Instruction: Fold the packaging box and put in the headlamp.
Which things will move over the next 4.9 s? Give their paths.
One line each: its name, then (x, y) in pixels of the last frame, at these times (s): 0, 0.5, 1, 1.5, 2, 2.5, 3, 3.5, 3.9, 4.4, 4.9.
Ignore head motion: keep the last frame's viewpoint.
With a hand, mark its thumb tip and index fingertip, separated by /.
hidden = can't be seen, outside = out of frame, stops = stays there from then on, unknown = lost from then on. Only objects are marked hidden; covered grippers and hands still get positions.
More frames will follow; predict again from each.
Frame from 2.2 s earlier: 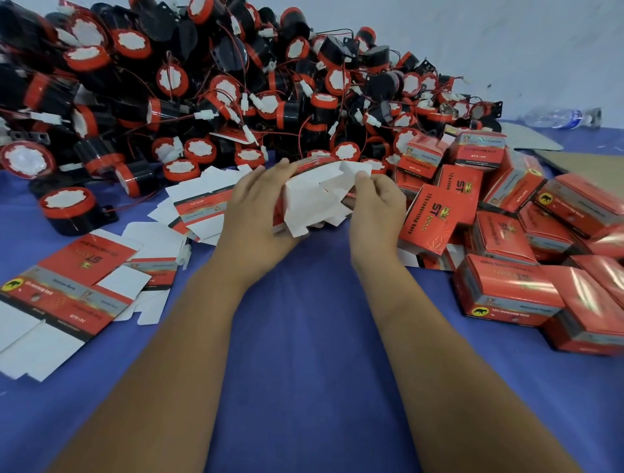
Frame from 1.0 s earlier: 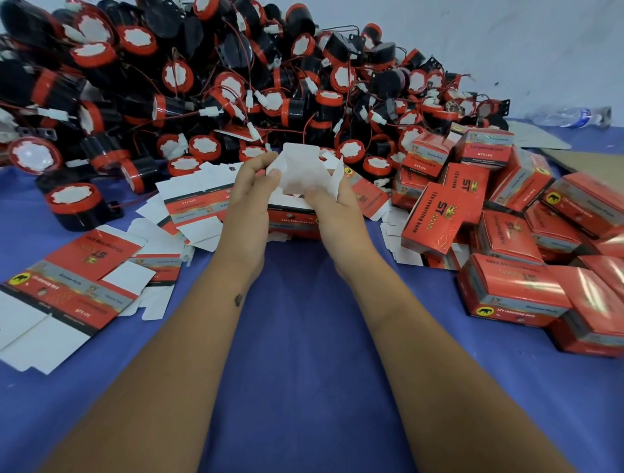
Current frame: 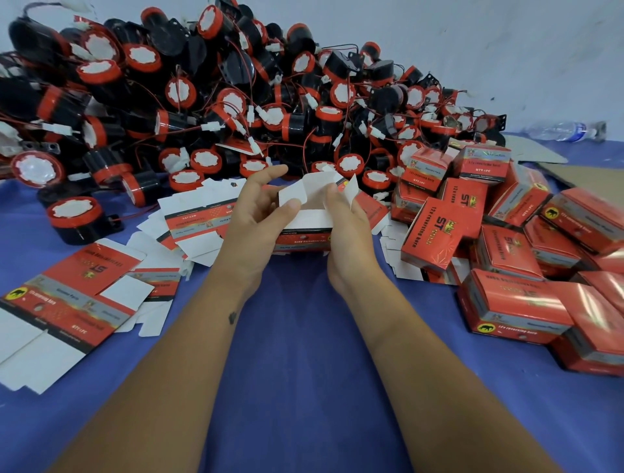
red and white packaging box: (310, 215) (303, 212) (307, 221) (303, 220) (303, 208) (297, 201) (281, 160) (235, 171) (249, 170) (257, 168) (282, 191)
black and red headlamp: (350, 166) (350, 166) (350, 166) (350, 166) (350, 166) (350, 166) (350, 166) (350, 166) (349, 165) (349, 144) (293, 194)
left hand: (299, 204)/(292, 168) (285, 196)/(285, 169) (294, 205)/(302, 184) (290, 217)/(295, 186) (289, 208)/(293, 172) (302, 195)/(285, 146) (220, 155)/(279, 160) (266, 191)/(213, 175) (272, 194)/(228, 167) (284, 192)/(241, 170) (280, 213)/(274, 202)
right hand: (327, 186)/(315, 183) (315, 200)/(306, 184) (315, 216)/(310, 190) (307, 221)/(305, 183) (335, 178)/(309, 189) (319, 180)/(303, 172) (304, 204)/(302, 167) (339, 181)/(344, 153) (349, 174)/(351, 149) (321, 154)/(359, 121) (282, 214)/(286, 168)

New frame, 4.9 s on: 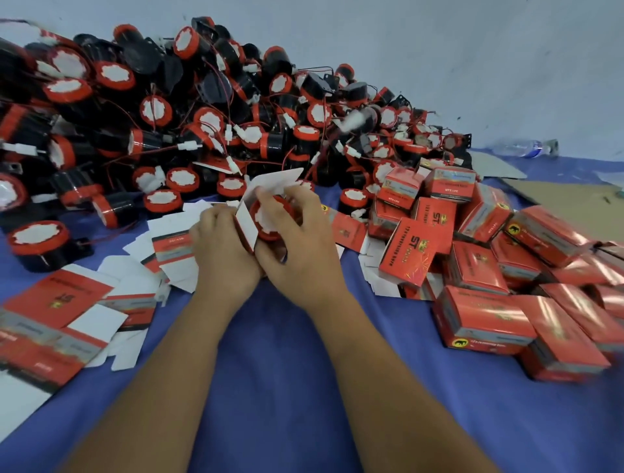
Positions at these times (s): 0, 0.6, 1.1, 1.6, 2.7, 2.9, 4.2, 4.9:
red and white packaging box: (261, 213) (262, 226) (278, 238) (270, 224) (270, 234) (270, 237) (268, 245) (267, 246)
black and red headlamp: (272, 216) (254, 232) (263, 236) (257, 232) (260, 232) (262, 235) hidden hidden
left hand: (260, 235)/(253, 224) (265, 232)/(261, 196) (276, 236)/(263, 210) (277, 240)/(262, 222) (267, 223)/(259, 225) (242, 207)/(269, 225) (262, 248)/(272, 219) (262, 243)/(272, 234)
right hand: (261, 237)/(264, 192) (285, 218)/(299, 194) (319, 191)/(308, 178) (269, 222)/(251, 216) (295, 225)/(290, 191) (299, 231)/(287, 204) (270, 249)/(274, 224) (285, 241)/(286, 232)

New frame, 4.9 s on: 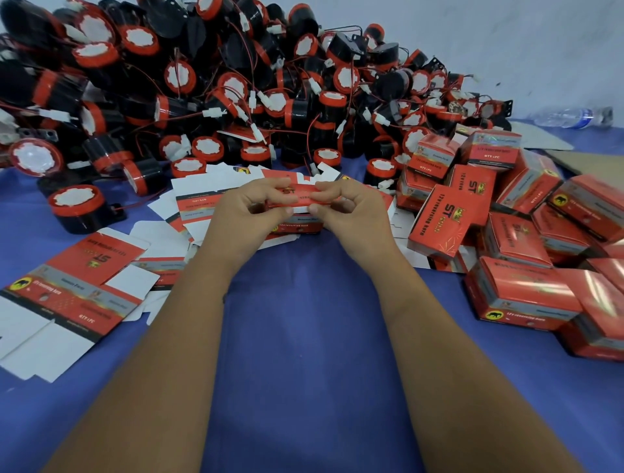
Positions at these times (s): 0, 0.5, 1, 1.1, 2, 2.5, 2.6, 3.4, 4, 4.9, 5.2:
red and white packaging box: (296, 207) (305, 206) (322, 186) (353, 180) (407, 206) stops
red and white packaging box: (380, 197) (380, 197) (380, 197) (380, 197) (355, 183) (372, 154) (343, 169) (323, 154) (299, 166) (280, 177) (285, 167)
left hand: (289, 209)/(299, 200) (296, 218)/(296, 211) (285, 207)/(297, 195) (283, 207)/(296, 195) (280, 217)/(283, 207) (280, 186)/(282, 181) (276, 164)/(285, 148) (312, 220)/(315, 203) (288, 161)/(254, 105) (245, 151)/(258, 135) (257, 139)/(253, 104)
right hand: (311, 209)/(312, 199) (324, 222)/(309, 212) (302, 208)/(329, 188) (327, 191)/(360, 179) (348, 205)/(339, 190) (430, 155)/(424, 139) (401, 158)/(393, 145) (327, 160)/(309, 159) (306, 179)/(293, 165) (279, 192)/(304, 142) (286, 178)/(316, 130)

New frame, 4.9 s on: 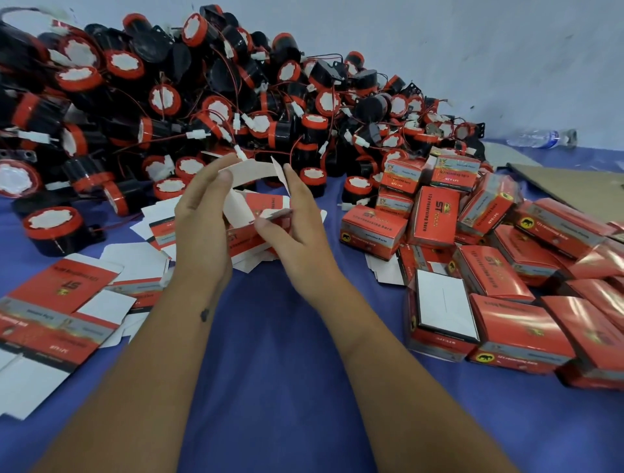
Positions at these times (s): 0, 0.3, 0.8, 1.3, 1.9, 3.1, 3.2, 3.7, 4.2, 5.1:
red and white packaging box: (255, 203) (260, 195) (286, 205) (287, 207) (289, 209) (288, 218) (285, 215) (289, 210) (263, 184) (208, 164)
black and red headlamp: (306, 154) (306, 154) (306, 154) (306, 154) (306, 154) (306, 154) (306, 154) (306, 154) (306, 154) (277, 169)
left hand: (226, 175)/(238, 159) (236, 165)/(233, 131) (278, 196)/(271, 175) (266, 183)/(276, 164) (276, 195)/(277, 165) (277, 218)/(271, 168) (273, 215)/(270, 172) (291, 202)/(253, 155) (259, 193)/(259, 180) (234, 181)/(207, 184)
right hand: (259, 214)/(284, 166) (266, 201)/(295, 154) (286, 197)/(294, 183) (291, 206)/(294, 186) (314, 192)/(300, 181) (296, 213)/(292, 196) (306, 198)/(295, 189) (318, 185)/(300, 173) (300, 196)/(312, 162) (302, 143)/(286, 137)

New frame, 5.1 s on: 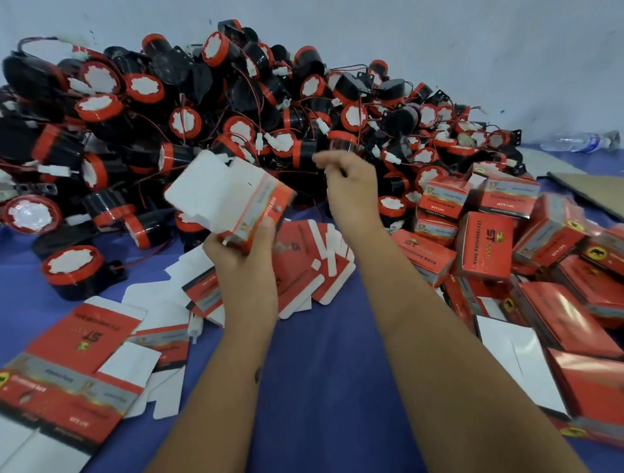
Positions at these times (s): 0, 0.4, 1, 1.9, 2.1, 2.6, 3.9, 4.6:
red and white packaging box: (237, 200) (225, 204) (251, 197) (289, 238) (291, 232) (307, 242) (318, 256) (303, 247)
black and red headlamp: (313, 204) (298, 213) (298, 254) (317, 216) (318, 233) (303, 246) (306, 260) (290, 250)
left hand: (264, 216)/(234, 218) (247, 213)/(260, 216) (290, 229)/(245, 221) (321, 261)/(286, 235) (311, 262)/(283, 236) (313, 255)/(299, 235) (300, 251)/(301, 257) (317, 233)/(289, 225)
right hand: (334, 167)/(316, 161) (339, 188)/(330, 182) (329, 259)/(332, 231) (310, 244)/(339, 190) (304, 252)/(326, 207) (318, 243)/(319, 256) (329, 236)/(331, 242) (318, 264)/(316, 284)

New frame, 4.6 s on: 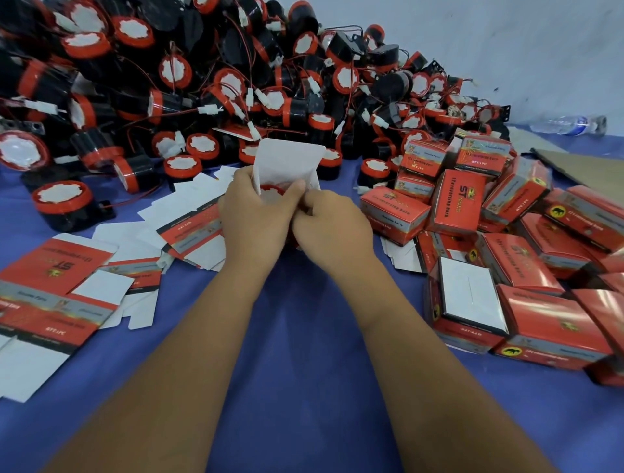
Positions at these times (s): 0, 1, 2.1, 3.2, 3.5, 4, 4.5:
red and white packaging box: (286, 190) (290, 198) (298, 208) (298, 195) (300, 195) (305, 201) (410, 165)
red and white packaging box: (192, 227) (192, 227) (192, 227) (192, 227) (192, 227) (192, 227) (213, 204)
left hand: (299, 177)/(273, 169) (264, 192)/(274, 166) (287, 205)/(296, 188) (284, 206)/(285, 207) (288, 209)/(282, 205) (266, 202)/(283, 190) (282, 221)/(242, 182)
right hand: (299, 208)/(297, 226) (306, 202)/(331, 142) (308, 212)/(303, 191) (322, 210)/(320, 213) (310, 219)/(313, 208) (292, 208)/(319, 189) (394, 181)/(430, 139)

